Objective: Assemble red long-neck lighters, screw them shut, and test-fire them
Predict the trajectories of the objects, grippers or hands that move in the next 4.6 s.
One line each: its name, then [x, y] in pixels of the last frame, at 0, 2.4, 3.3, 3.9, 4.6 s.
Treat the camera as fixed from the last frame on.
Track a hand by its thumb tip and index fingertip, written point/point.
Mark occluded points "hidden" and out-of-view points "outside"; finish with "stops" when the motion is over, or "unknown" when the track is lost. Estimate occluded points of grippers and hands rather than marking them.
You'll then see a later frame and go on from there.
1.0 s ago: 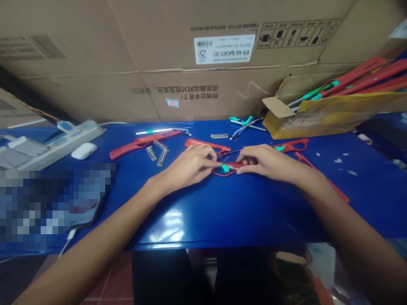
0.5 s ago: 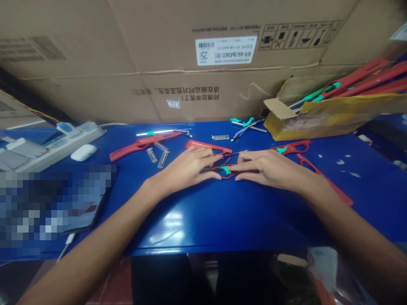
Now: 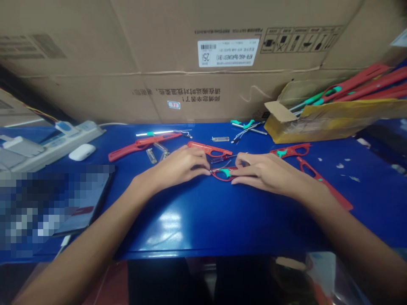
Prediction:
clear fuel tank: [165, 156] [189, 157] [226, 167] stops
left hand: [211, 173]/[210, 173] [196, 150]/[187, 158] [227, 173]/[221, 168] [226, 171]/[219, 166] [226, 170]/[219, 169]
right hand: [234, 181]/[230, 177] [315, 152]/[318, 157] [235, 154]/[233, 157] [232, 159]/[230, 166] [234, 161]/[233, 166]

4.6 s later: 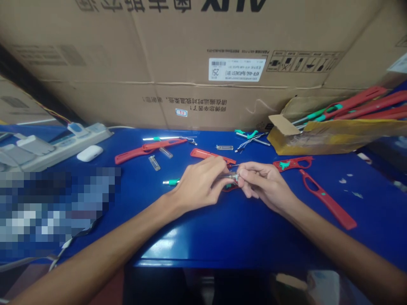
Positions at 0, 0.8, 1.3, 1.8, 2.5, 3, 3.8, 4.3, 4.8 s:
clear fuel tank: [231, 176] [237, 167] [238, 165] [240, 176] [246, 178] [244, 181] [243, 174] stops
left hand: [231, 179]/[224, 178] [235, 175]/[239, 169] [237, 175]/[239, 161] [236, 181]/[242, 175] [229, 172]/[232, 169] [227, 176]/[228, 179] stops
right hand: [240, 172]/[238, 176] [244, 165]/[236, 159] [246, 175]/[237, 172] [243, 180]/[233, 175] [250, 183]/[244, 181] [242, 190]/[236, 185] [239, 179]/[239, 174] stops

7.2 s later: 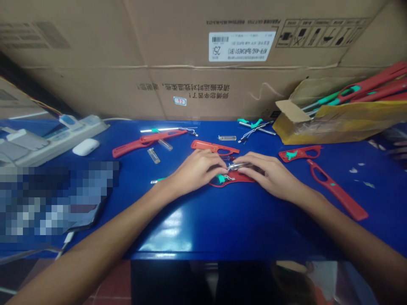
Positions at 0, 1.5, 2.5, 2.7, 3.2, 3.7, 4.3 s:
red long-neck lighter: [221, 180] [220, 172] [224, 168] stops
red lighter cover shell: [339, 191] [339, 191] [339, 191] [339, 191] [331, 184] [325, 177] [238, 161]
left hand: [228, 172]/[227, 172] [221, 185]/[218, 173] [199, 142]/[197, 144] [187, 133]/[187, 138] [189, 132]/[188, 138] [219, 158]/[216, 158] [216, 160]/[219, 157]
right hand: [242, 169]/[232, 163] [244, 180]/[232, 174] [250, 166]/[242, 167] [247, 168]/[240, 165] unknown

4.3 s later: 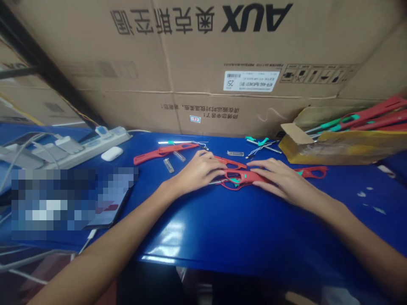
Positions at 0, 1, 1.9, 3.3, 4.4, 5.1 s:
red long-neck lighter: [233, 181] [232, 183] [234, 183] [239, 178] [245, 172] [268, 169]
red lighter cover shell: [245, 176] [243, 181] [244, 181] [247, 177] [251, 172] [278, 172]
left hand: [226, 174]/[228, 171] [220, 184]/[220, 183] [223, 181]/[221, 181] [239, 181]/[246, 171] [237, 177]/[242, 171] [223, 158]/[231, 145]
right hand: [254, 183]/[245, 174] [252, 185]/[244, 178] [251, 185]/[243, 177] [247, 181]/[249, 178] [253, 175]/[252, 170] [268, 169]/[277, 173]

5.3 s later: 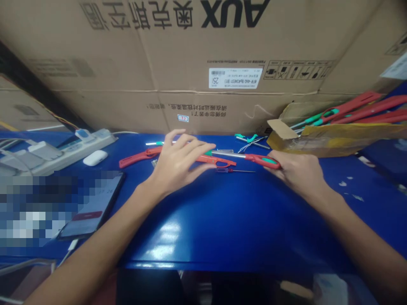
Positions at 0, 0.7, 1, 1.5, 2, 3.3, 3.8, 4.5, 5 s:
red long-neck lighter: [262, 161] [241, 174] [239, 176] [240, 178] [238, 179] [231, 183] [229, 182] [229, 185] [221, 185]
red lighter cover shell: [272, 164] [249, 176] [246, 177] [247, 180] [245, 180] [242, 185] [238, 183] [239, 186] [230, 184]
left hand: [211, 160]/[214, 146] [223, 175]/[223, 168] [223, 175]/[227, 169] [226, 177]/[231, 171] [228, 179]/[232, 176] [236, 191]/[234, 176] [233, 190]/[231, 177] [232, 193]/[235, 183] [230, 193]/[223, 183]
right hand: [262, 163]/[272, 166] [245, 176]/[253, 176] [234, 184]/[249, 179] [238, 184]/[250, 180] [235, 186]/[247, 181] unknown

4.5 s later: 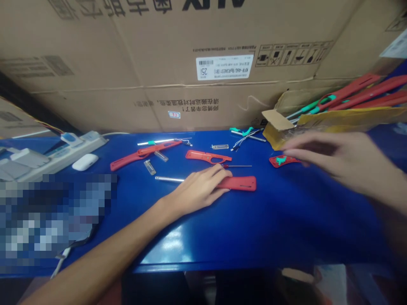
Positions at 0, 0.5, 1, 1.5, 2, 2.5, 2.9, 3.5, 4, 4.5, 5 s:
red long-neck lighter: [225, 182] [217, 183] [215, 182] [216, 182] [216, 182] [216, 182] [217, 181] [216, 183] [223, 197] [217, 182] [216, 182]
red lighter cover shell: [235, 183] [225, 182] [224, 180] [225, 181] [224, 180] [225, 181] [225, 181] [226, 182] [232, 199] [225, 182] [224, 181]
small purple-handled screwdriver: [230, 165] [230, 165] [230, 165] [230, 165] [230, 165] [230, 165] [230, 165] [230, 165] [230, 170] [265, 151] [252, 158]
left hand: [227, 190]/[230, 180] [226, 191]/[218, 181] [224, 189]/[216, 181] [226, 192]/[216, 180] [227, 193]/[217, 180] [227, 192]/[217, 180] [226, 192]/[217, 181] [227, 194]/[218, 181] [239, 212]/[232, 192] [229, 191]/[222, 180] [228, 190]/[221, 180]
right hand: [286, 154]/[286, 155] [240, 174]/[242, 179] [238, 172]/[238, 177] [241, 172]/[239, 177] [242, 174]/[238, 178] [245, 177]/[236, 179] [246, 178]/[234, 179] [246, 167]/[231, 165] [230, 174]/[222, 168] [261, 156]/[260, 130] [250, 163]/[252, 144]

